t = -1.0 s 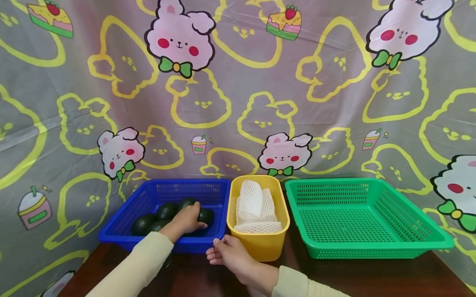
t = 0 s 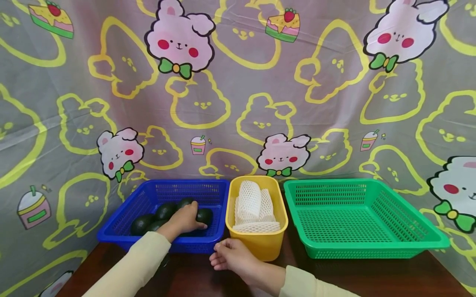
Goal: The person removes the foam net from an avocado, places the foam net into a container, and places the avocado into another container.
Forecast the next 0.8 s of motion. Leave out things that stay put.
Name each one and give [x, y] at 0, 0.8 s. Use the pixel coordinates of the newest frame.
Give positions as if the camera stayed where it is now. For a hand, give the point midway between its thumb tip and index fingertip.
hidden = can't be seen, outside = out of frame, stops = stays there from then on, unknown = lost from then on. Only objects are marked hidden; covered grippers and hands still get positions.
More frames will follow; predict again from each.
left hand: [200, 216] [200, 199]
right hand: [213, 250] [228, 220]

